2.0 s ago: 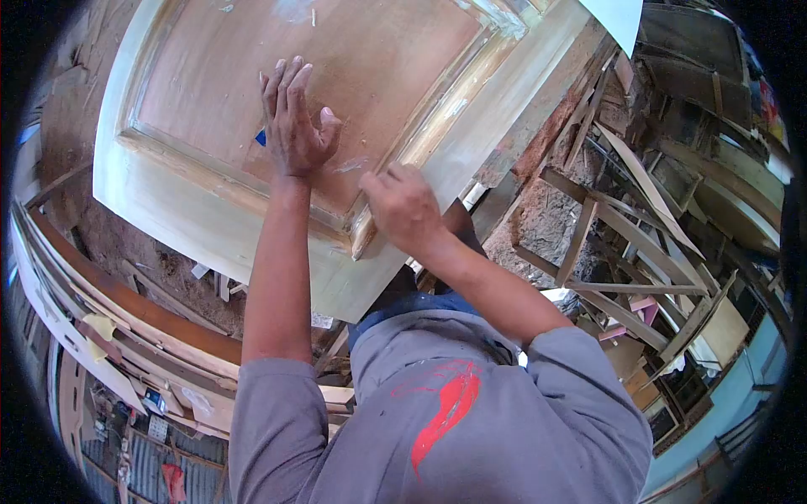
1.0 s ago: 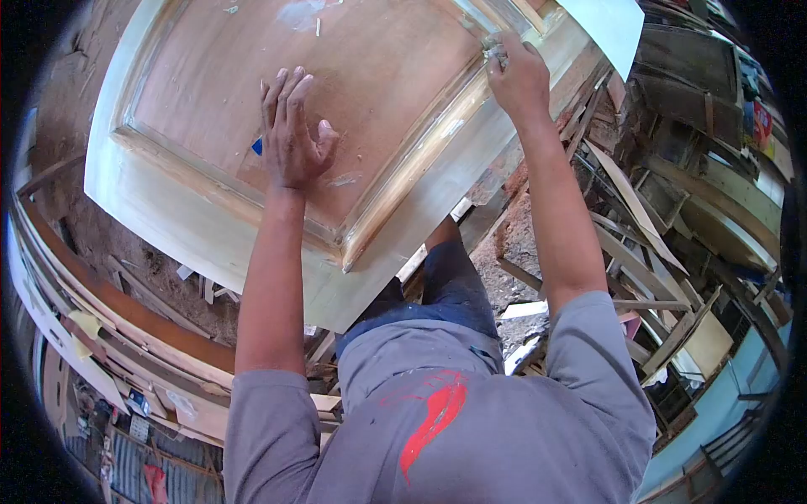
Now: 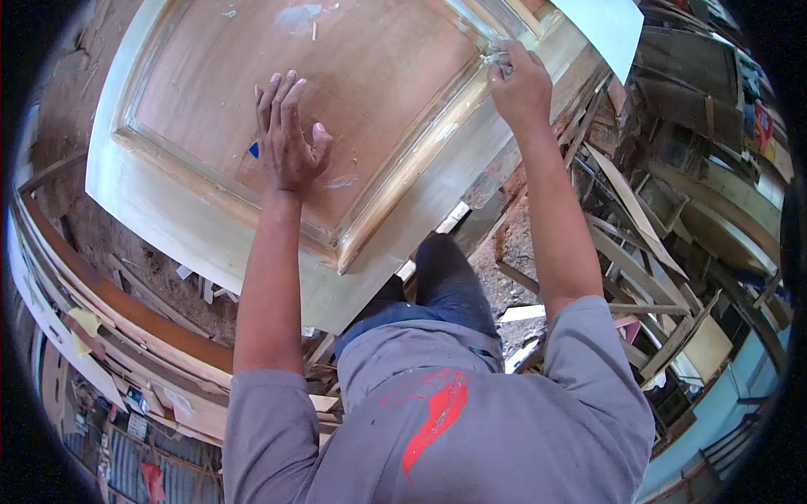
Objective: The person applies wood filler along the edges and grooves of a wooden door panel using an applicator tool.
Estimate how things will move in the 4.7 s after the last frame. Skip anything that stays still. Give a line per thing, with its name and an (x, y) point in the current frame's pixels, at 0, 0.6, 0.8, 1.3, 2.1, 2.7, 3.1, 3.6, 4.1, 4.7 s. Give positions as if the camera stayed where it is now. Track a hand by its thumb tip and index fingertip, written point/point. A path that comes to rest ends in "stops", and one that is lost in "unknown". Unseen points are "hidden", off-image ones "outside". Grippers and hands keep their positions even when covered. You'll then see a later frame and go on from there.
small filler-coated applicator tool: (496, 59) (458, 80) (440, 101) (384, 171) (328, 246) (338, 242) (327, 250) (353, 250) (423, 251) (470, 208)
left hand: (312, 124)/(304, 77) (311, 120)/(301, 76) (312, 124)/(304, 79) (318, 128)/(308, 83) (319, 130)/(311, 86) (318, 127)/(311, 85) (319, 129)/(310, 84) (309, 137)/(303, 101) (281, 255)/(256, 215) (362, 286)/(327, 243)
right hand: (493, 63)/(499, 46) (460, 89)/(457, 72) (444, 108)/(440, 93) (391, 178)/(383, 165) (340, 251)/(332, 240) (346, 245)/(338, 231) (335, 256)/(330, 246) (355, 255)/(357, 236) (425, 255)/(432, 235) (478, 209)/(475, 187)

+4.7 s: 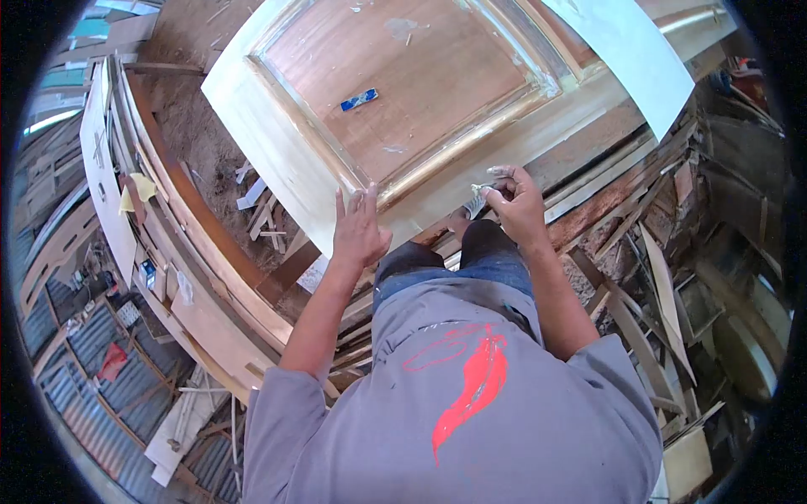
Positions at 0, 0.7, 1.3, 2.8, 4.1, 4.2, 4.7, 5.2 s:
small filler-coated applicator tool: (480, 189) (491, 166) (457, 162) (435, 180) (456, 169) stops
left hand: (381, 229)/(369, 184) (375, 224)/(358, 175) (355, 213)/(349, 160) (363, 240)/(365, 181) (366, 227)/(369, 163) (364, 227)/(361, 165) (367, 229)/(362, 172) (359, 264)/(351, 212)
right hand: (485, 191)/(489, 175) (492, 166)/(498, 145) (459, 165)/(466, 145) (444, 173)/(444, 160) (467, 162)/(467, 148) stops

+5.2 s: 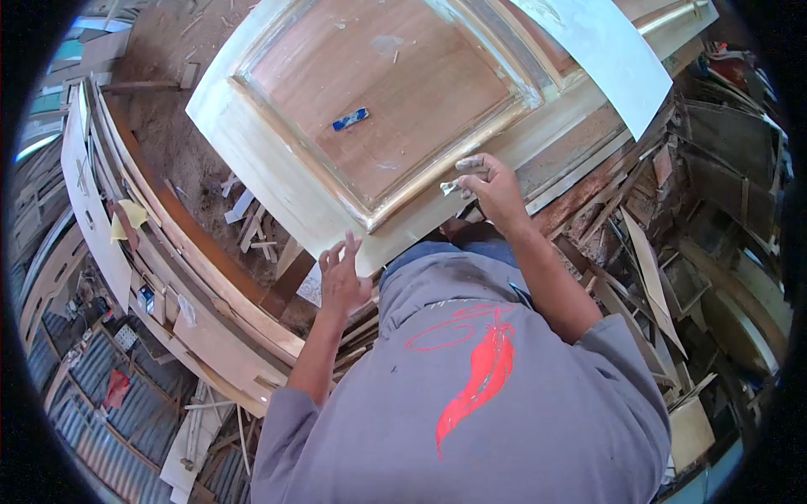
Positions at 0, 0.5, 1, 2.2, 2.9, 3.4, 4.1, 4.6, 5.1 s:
small filler-coated applicator tool: (450, 188) (445, 191) (441, 196) (414, 210) (384, 240) (406, 243) (516, 177) (565, 125) (607, 66)
left hand: (363, 277)/(353, 230) (371, 271)/(360, 226) (377, 249)/(362, 205) (346, 261)/(342, 223) (325, 272)/(331, 241) (362, 269)/(362, 233) (383, 258)/(349, 234) (449, 188)/(437, 151) (518, 133)/(507, 97)
right hand: (461, 183)/(459, 168) (454, 186)/(452, 171) (451, 190)/(450, 175) (416, 214)/(419, 209) (385, 248)/(386, 236) (405, 251)/(411, 235) (516, 184)/(524, 165) (569, 131)/(578, 115) (610, 69)/(612, 62)

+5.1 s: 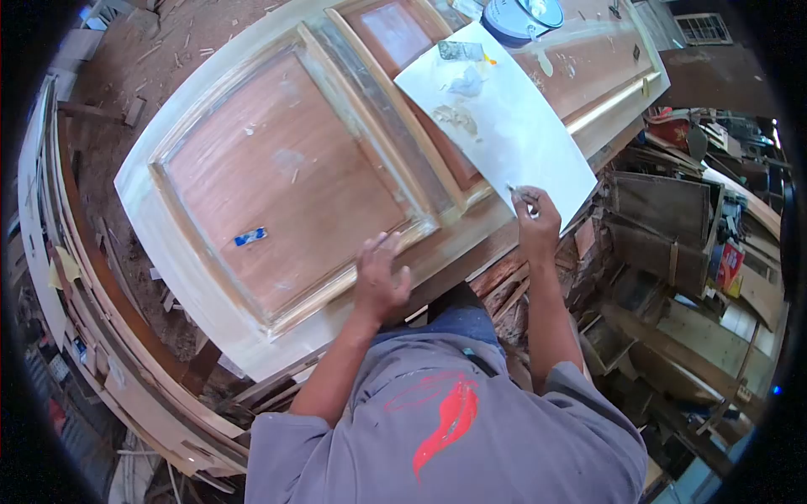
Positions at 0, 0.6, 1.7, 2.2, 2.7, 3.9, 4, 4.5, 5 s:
small filler-coated applicator tool: (514, 193) (476, 128) (349, 129) (360, 131) (344, 124) (332, 111) (334, 114) (369, 162) (360, 132)
left hand: (404, 270)/(396, 235) (319, 172)/(285, 157) (314, 176)/(282, 159) stops
right hand: (518, 196)/(521, 188) (484, 128)/(480, 126) (359, 135)/(349, 132) (365, 133)/(354, 128) (352, 120)/(344, 120) (341, 108)/(323, 105) (344, 111)/(327, 109) (374, 161)/(360, 157) (361, 134)/(355, 129)

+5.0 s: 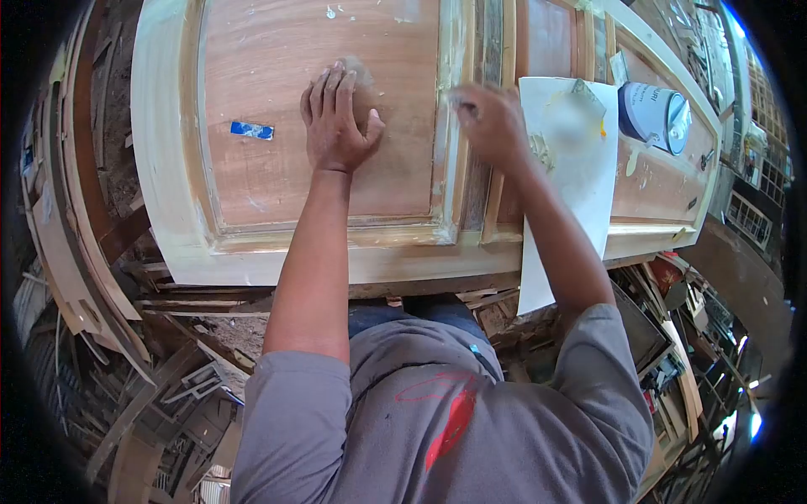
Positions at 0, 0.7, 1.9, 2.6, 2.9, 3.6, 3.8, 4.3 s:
small filler-coated applicator tool: (456, 103) (460, 44) outside outside outside outside (444, 9) hidden
right hand: (456, 107)/(453, 96) (462, 45)/(465, 37) outside outside outside outside (461, 21)/outside (456, 116)/(444, 98)

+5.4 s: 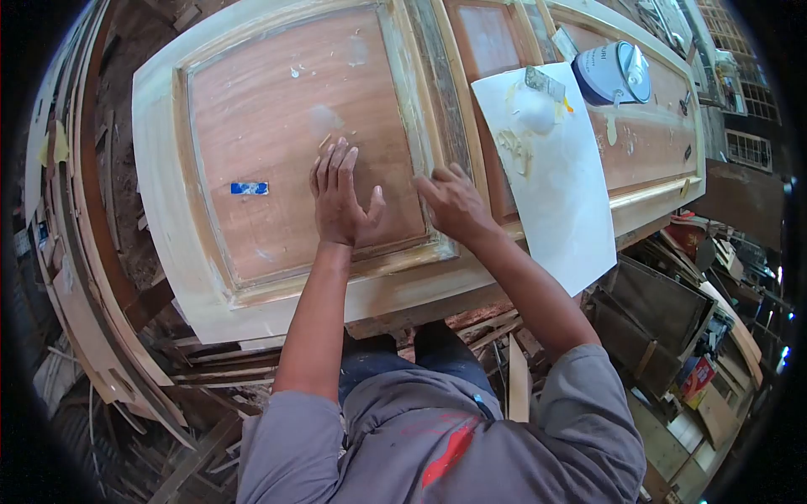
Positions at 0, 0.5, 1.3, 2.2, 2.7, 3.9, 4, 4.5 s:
small filler-coated applicator tool: hidden (495, 152) (520, 153) (429, 226) (416, 168) (429, 231) (430, 242) (412, 138)
right hand: (431, 198)/(421, 189) (504, 160)/(504, 140) (532, 157)/(522, 139) (442, 236)/(428, 224) (428, 169)/(419, 166) (438, 232)/(429, 228) (440, 245)/(434, 241) (424, 140)/(416, 135)

